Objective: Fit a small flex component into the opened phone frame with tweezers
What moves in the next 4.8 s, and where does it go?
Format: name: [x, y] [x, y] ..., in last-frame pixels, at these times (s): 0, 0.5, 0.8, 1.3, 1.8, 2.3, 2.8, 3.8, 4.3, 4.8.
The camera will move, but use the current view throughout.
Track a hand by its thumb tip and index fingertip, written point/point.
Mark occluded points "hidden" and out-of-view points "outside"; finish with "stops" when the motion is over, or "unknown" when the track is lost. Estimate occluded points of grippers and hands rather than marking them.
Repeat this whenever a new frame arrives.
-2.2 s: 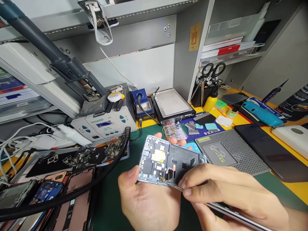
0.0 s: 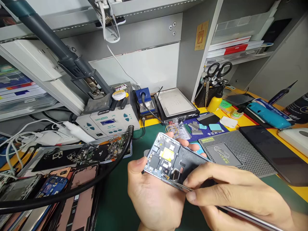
right hand: [206, 191]/[188, 205] [204, 190]/[187, 206] [201, 189]/[185, 206] [202, 190]/[185, 206] [202, 192]/[183, 206] [199, 194]/[182, 206] [199, 191]/[184, 205] [204, 199]/[185, 211] stops

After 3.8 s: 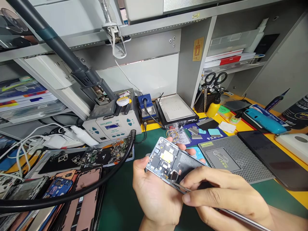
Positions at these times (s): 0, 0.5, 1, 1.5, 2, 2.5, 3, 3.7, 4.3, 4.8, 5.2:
curved metal tweezers: [223, 209] [223, 210] [223, 209] [222, 210] [227, 205] [227, 199] stops
right hand: [201, 199]/[183, 208] [200, 198]/[181, 207] [201, 198]/[183, 207] [200, 198]/[182, 206] [201, 194]/[186, 208] [196, 191]/[182, 194] [195, 188]/[184, 197] [199, 190]/[187, 202] stops

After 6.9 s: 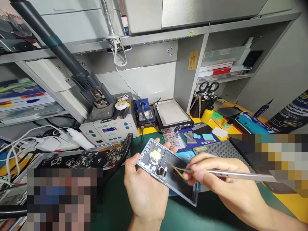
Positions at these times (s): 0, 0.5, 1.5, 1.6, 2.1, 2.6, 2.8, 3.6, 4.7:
opened phone frame: [167, 170] [157, 164] [172, 180] stops
curved metal tweezers: [222, 174] [234, 150] [187, 158] [188, 159] [186, 158] [185, 157] [189, 161] [215, 162] [206, 161]
small flex cable strip: [177, 171] [195, 145] [178, 162] [180, 162] [177, 160] [171, 156] [171, 158] [174, 162] [174, 163]
left hand: [139, 151]/[156, 140] [131, 156]/[135, 141] [175, 172]/[173, 166] [179, 169]/[179, 171] [174, 162]/[173, 175] [164, 158]/[168, 168] [163, 161]/[165, 173] [166, 165]/[171, 181] [165, 167]/[168, 179]
right hand: [195, 172]/[193, 176] [202, 149]/[197, 146] [186, 148]/[183, 152] [186, 149]/[184, 154] [190, 159]/[185, 155] [187, 150]/[187, 158] [191, 157]/[188, 157] [193, 165]/[188, 161] [191, 166]/[186, 163]

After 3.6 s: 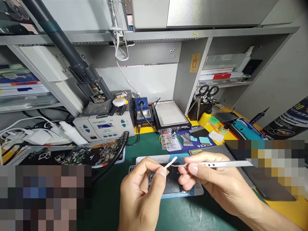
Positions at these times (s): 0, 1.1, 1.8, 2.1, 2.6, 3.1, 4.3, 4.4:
curved metal tweezers: [212, 165] [203, 163] [208, 164] [187, 165] [207, 164] [208, 164] [207, 170] [207, 170]
small flex cable strip: [170, 164] [169, 164] [171, 164] [173, 164] [171, 164] [171, 163] [172, 171] [168, 171]
left hand: [161, 166]/[165, 182] [160, 168]/[162, 181] [163, 166]/[166, 182] [163, 167]/[165, 182] [162, 168]/[165, 183] [163, 167]/[166, 183] [163, 172]/[164, 190] [161, 172]/[161, 191]
right hand: [189, 167]/[184, 163] [187, 169]/[182, 164] [187, 166]/[183, 162] [183, 161]/[182, 165] [188, 168]/[182, 163] [188, 168]/[182, 163] [191, 180]/[183, 169] [191, 179]/[183, 168]

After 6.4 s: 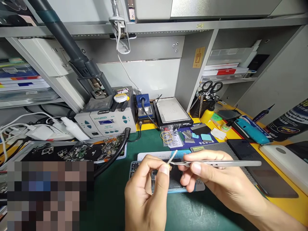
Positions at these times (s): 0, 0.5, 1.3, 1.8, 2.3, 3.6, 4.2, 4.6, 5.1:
curved metal tweezers: [215, 164] [216, 166] [213, 165] [215, 161] [217, 159] [230, 183] [219, 166] [213, 164] [220, 173]
small flex cable strip: [171, 158] [172, 161] [165, 165] [168, 160] [171, 161] [164, 164] [168, 165] [170, 166] [165, 163]
left hand: [166, 164]/[169, 181] [163, 163]/[169, 183] [162, 167]/[159, 184] [159, 165]/[164, 181] [163, 167]/[168, 182] [164, 163]/[169, 173] [169, 166]/[173, 181] [168, 166]/[173, 181] [163, 163]/[170, 176]
right hand: [191, 166]/[183, 159] [192, 171]/[184, 162] [192, 169]/[184, 161] [195, 162]/[187, 156] [196, 161]/[191, 156] [187, 177]/[183, 171] [191, 164]/[183, 163] [190, 163]/[183, 162] [189, 171]/[185, 169]

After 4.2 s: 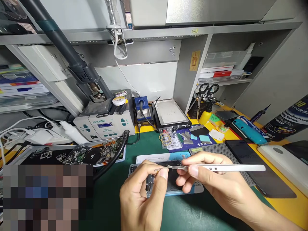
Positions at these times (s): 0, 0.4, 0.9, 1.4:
curved metal tweezers: [215, 168] [209, 166] [216, 174] [218, 159]
small flex cable strip: [166, 167] [167, 168] [163, 166] [148, 162]
left hand: [166, 169]/[170, 184] [165, 168]/[170, 183] [160, 166]/[167, 178] [146, 162]/[152, 172]
right hand: [188, 167]/[180, 166] [187, 166]/[180, 164] [186, 173]/[182, 171] [199, 146]/[194, 160]

